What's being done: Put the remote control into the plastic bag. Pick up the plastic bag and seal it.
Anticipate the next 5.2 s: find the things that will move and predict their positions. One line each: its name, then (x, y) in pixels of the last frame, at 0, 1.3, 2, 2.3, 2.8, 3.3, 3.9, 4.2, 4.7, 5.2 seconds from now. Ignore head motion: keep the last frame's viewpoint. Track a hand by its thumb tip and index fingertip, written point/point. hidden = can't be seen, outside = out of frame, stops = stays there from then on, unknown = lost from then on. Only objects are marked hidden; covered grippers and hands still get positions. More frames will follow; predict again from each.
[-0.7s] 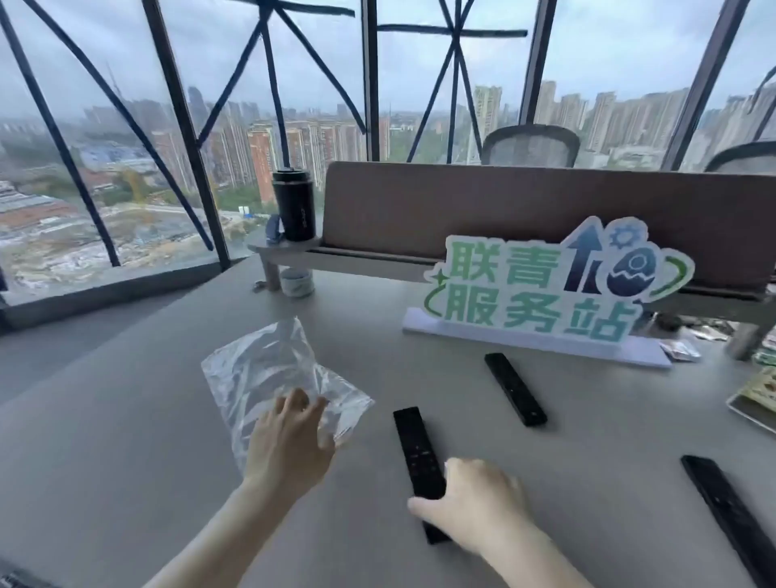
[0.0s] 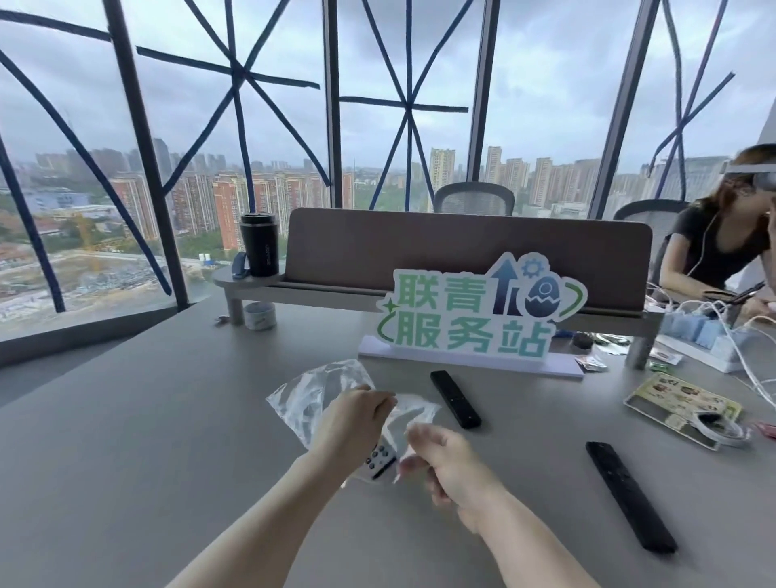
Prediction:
clear plastic zip bag: (339, 410) (362, 424) (361, 435) (355, 431) (358, 438) (399, 403) (482, 439) (507, 438) (499, 429) (495, 427)
black remote control: (373, 455) (356, 415) (356, 415) (356, 415) (356, 433) (382, 451) (478, 511) (487, 503) (465, 503) (464, 504)
black remote control: (456, 399) (398, 447) (397, 461) hidden hidden hidden hidden hidden hidden hidden
long black remote control: (630, 496) (630, 496) (531, 487) (397, 463) (378, 452) (386, 441) (476, 489) (489, 487) (470, 487) (470, 489)
left hand: (392, 398)/(394, 413) (405, 408)/(410, 408) (405, 424)/(412, 423) (398, 425)/(407, 424) (343, 487)/(364, 435) (334, 296)/(337, 293) (376, 341)/(375, 348) (430, 328)/(432, 332) (452, 314)/(453, 319) (445, 311)/(446, 319)
right hand: (409, 430)/(401, 442) (430, 459)/(420, 472) (544, 493)/(569, 523) (424, 459)/(418, 479) (440, 440)/(430, 434) (482, 313)/(460, 304) (555, 323)/(559, 360) (454, 329)/(463, 305) (464, 309)/(465, 320) (451, 307)/(453, 320)

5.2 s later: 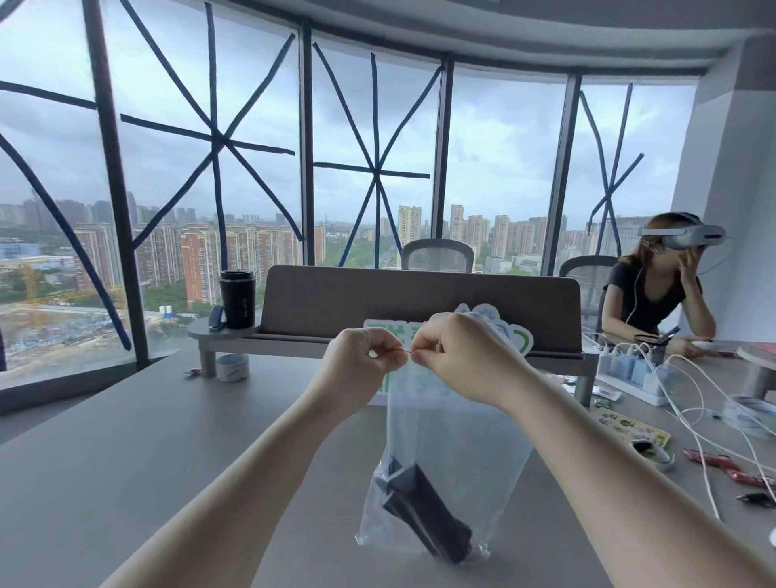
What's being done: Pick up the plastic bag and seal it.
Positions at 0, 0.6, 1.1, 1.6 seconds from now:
clear plastic zip bag: (446, 449) (388, 432) (352, 429) (284, 381)
black remote control: (422, 514) (355, 499) (321, 499) (271, 428)
long black remote control: (430, 509) (366, 492) (329, 490) (277, 417)
left hand: (404, 354)/(405, 361) (343, 329)/(349, 338) (291, 325)/(297, 331) (222, 311)/(229, 311)
right hand: (408, 350)/(410, 361) (446, 351)/(452, 366) (433, 357)/(446, 368) (333, 300)/(346, 313)

